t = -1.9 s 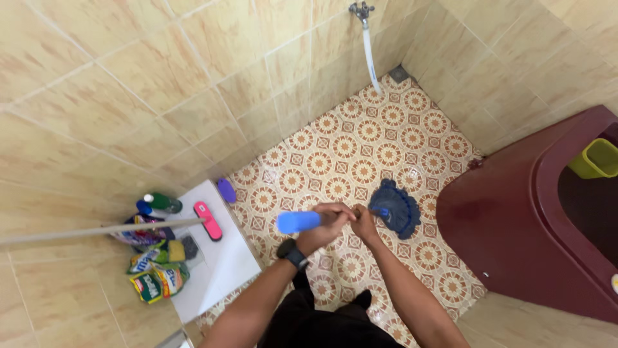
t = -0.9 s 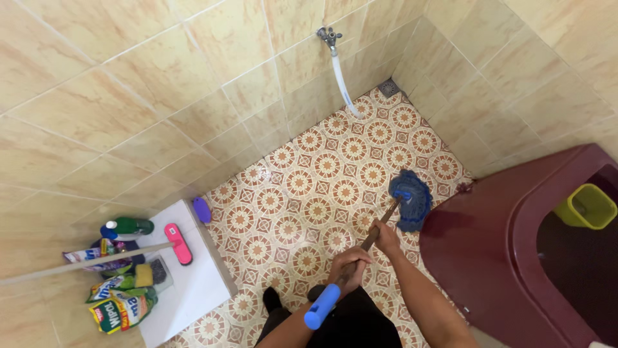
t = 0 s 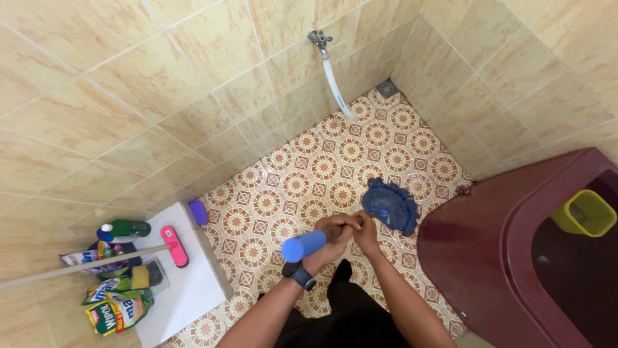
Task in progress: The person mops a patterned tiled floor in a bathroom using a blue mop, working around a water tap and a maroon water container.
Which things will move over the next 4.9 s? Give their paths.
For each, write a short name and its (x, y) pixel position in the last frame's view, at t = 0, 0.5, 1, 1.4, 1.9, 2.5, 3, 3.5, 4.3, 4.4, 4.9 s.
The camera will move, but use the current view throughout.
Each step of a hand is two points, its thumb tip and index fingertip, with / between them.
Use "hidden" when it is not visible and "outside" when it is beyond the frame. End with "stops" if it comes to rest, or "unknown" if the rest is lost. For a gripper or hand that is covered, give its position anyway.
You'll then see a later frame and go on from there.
blue mop with brown handle: (388, 208) (424, 184) (430, 178) (385, 200) (382, 199) (427, 162) (410, 171) (381, 189) (381, 175) (377, 182) (361, 183)
left hand: (354, 227)/(360, 230) (390, 227)/(397, 230) (384, 233)/(390, 234) (342, 229)/(348, 235) (356, 232)/(363, 233) (410, 229)/(415, 228) (381, 230)/(388, 231) (350, 235)/(357, 237) (347, 231)/(353, 234) (341, 231)/(347, 235) (341, 259)/(347, 246)
right hand: (350, 224)/(353, 216) (384, 209)/(387, 206) (378, 211)/(385, 212) (340, 226)/(346, 223) (351, 216)/(355, 213) (391, 208)/(400, 184) (366, 213)/(371, 208) (346, 221)/(349, 215) (342, 215)/(345, 209) (341, 220)/(343, 213) (336, 222)/(339, 214)

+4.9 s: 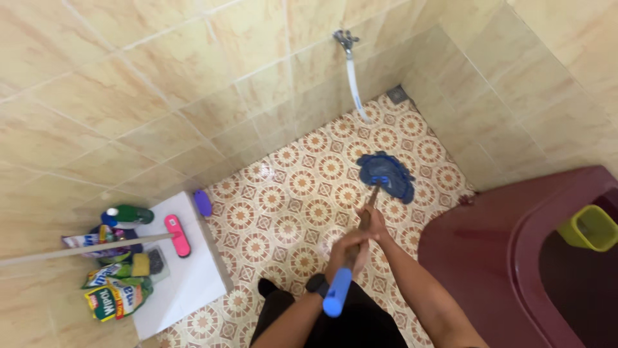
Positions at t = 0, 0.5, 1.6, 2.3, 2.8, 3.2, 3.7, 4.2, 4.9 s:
blue mop with brown handle: (384, 177) (362, 191) (397, 144) (415, 119) (407, 129) (390, 142) (399, 113) (383, 127) (378, 123)
left hand: (368, 247)/(375, 234) (317, 228)/(325, 230) (367, 183)/(375, 182) (401, 187)/(406, 187) (380, 182)/(387, 183) (384, 177)/(391, 175) (386, 185)/(392, 183) (361, 172)/(368, 173) (370, 193)/(375, 192)
right hand: (353, 215)/(357, 208) (324, 224)/(327, 216) (357, 183)/(360, 180) (384, 167)/(385, 168) (365, 180)/(368, 178) (365, 174)/(365, 182) (374, 171)/(374, 167) (348, 182)/(353, 179) (357, 174)/(357, 173)

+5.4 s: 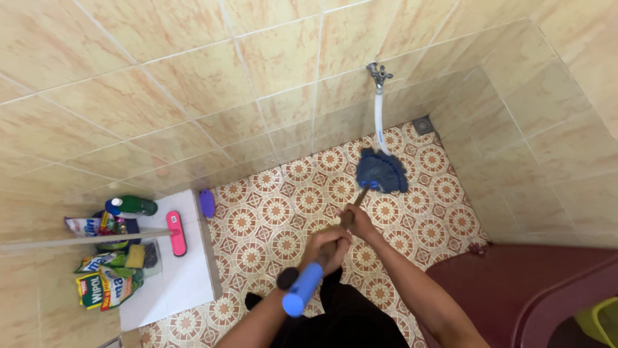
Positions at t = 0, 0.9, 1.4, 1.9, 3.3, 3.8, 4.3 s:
blue mop with brown handle: (380, 174) (351, 174) (324, 199) (330, 177) (281, 207) (267, 208) (261, 207)
left hand: (347, 236)/(353, 241) (301, 268)/(305, 269) (293, 241)/(297, 242) (287, 281)/(291, 282) (225, 276)/(229, 281) (224, 271)/(228, 275) (207, 290)/(211, 295)
right hand: (336, 214)/(343, 217) (315, 215)/(317, 222) (293, 231)/(298, 220) (298, 220)/(302, 225) (256, 247)/(258, 242) (244, 240)/(246, 235) (235, 247)/(243, 247)

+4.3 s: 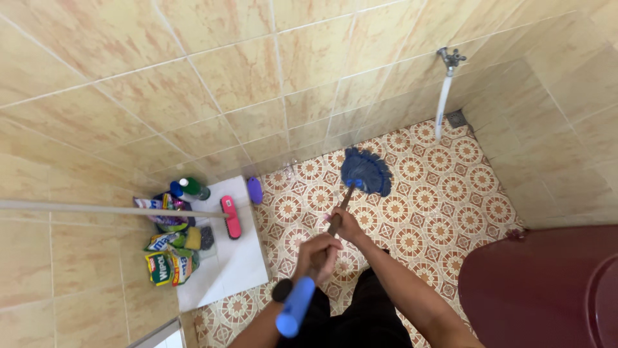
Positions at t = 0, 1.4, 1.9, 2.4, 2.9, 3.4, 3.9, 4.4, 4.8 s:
blue mop with brown handle: (363, 174) (361, 192) (352, 178) (326, 202) (325, 181) (313, 204) (309, 187) (300, 213) (296, 192)
left hand: (334, 245)/(341, 248) (328, 229)/(337, 230) (323, 287)/(327, 287) (292, 243)/(297, 245) (295, 287)/(301, 290) (272, 230)/(279, 231) (262, 275)/(269, 275) (238, 245)/(244, 245) (257, 285)/(264, 286)
right hand: (323, 219)/(330, 219) (321, 227)/(321, 223) (311, 237)/(320, 237) (294, 235)/(295, 229) (292, 237)/(299, 239) (276, 227)/(277, 223) (268, 231)/(272, 232) (254, 237)/(261, 235) (266, 236)/(267, 232)

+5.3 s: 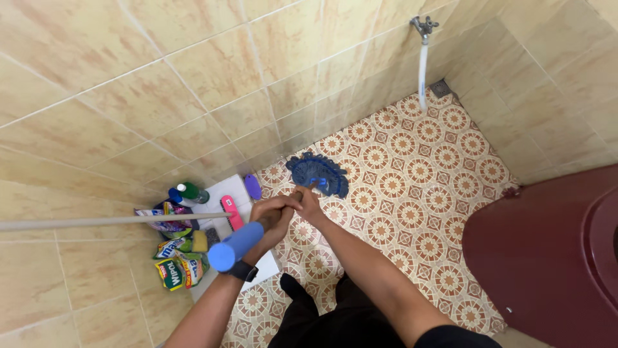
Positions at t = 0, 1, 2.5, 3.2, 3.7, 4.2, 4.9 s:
blue mop with brown handle: (318, 177) (359, 163) (391, 152) (396, 147) (390, 133) (395, 134) (430, 117)
left hand: (294, 208)/(300, 210) (355, 221)/(365, 224) (374, 206)/(382, 208) (366, 191)/(373, 193) (366, 194)/(372, 192) (388, 182)/(394, 184) (428, 150)/(433, 149)
right hand: (288, 200)/(295, 186) (340, 185)/(334, 184) (357, 182)/(363, 177) (357, 188)/(356, 184) (357, 174)/(359, 174) (371, 168)/(371, 168) (394, 162)/(394, 158)

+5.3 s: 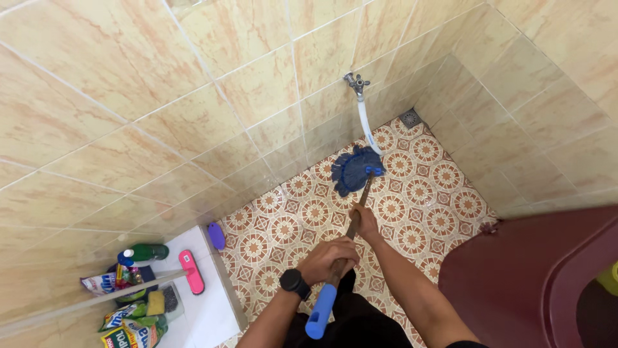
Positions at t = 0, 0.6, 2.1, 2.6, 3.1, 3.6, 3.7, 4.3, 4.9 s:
blue mop with brown handle: (361, 169) (375, 172) (411, 151) (418, 137) (428, 158) (436, 157) (437, 165) (447, 168) (460, 178)
left hand: (350, 262)/(354, 262) (358, 231)/(361, 231) (389, 198)/(394, 199) (403, 231)/(407, 229) (410, 218)/(414, 218) (415, 224)/(420, 222) (420, 213)/(427, 210) (422, 243)/(430, 243) (432, 274)/(437, 273)
right hand: (353, 210)/(351, 212) (352, 203)/(353, 197) (383, 191)/(381, 185) (397, 189)/(395, 189) (399, 193)/(402, 188) (402, 202)/(403, 197) (404, 202)/(403, 198) (413, 212)/(413, 210) (423, 231)/(423, 225)

